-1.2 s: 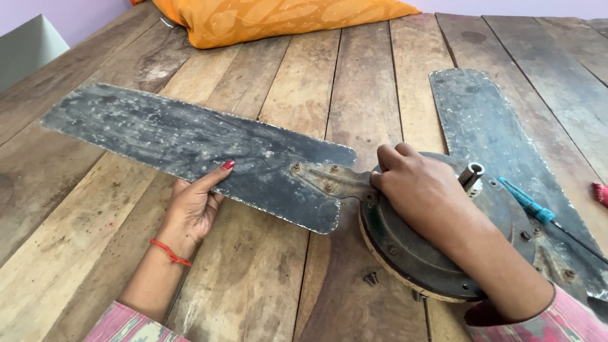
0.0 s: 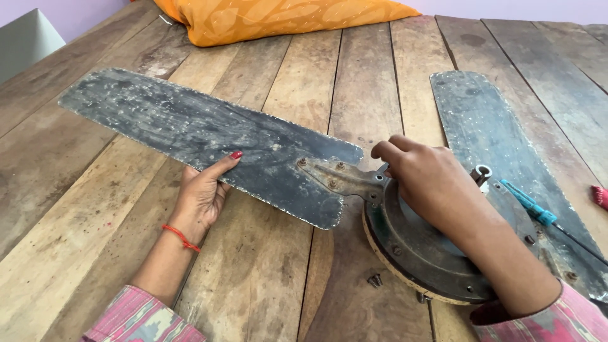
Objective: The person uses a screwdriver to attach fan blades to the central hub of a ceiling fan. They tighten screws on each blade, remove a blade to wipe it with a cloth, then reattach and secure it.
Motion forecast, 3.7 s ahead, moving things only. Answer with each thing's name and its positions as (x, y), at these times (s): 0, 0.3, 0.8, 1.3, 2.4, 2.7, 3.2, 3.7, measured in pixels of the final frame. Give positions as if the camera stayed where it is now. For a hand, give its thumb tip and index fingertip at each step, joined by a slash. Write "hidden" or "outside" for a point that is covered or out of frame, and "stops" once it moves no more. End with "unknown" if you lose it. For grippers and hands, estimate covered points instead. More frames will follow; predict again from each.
right hand: (398, 164)/(378, 155) (383, 169)/(373, 161) (382, 168)/(372, 154) (380, 171)/(377, 165) (374, 171)/(383, 170) (367, 171)/(384, 169) (364, 164)/(385, 167) (396, 166)/(383, 167)

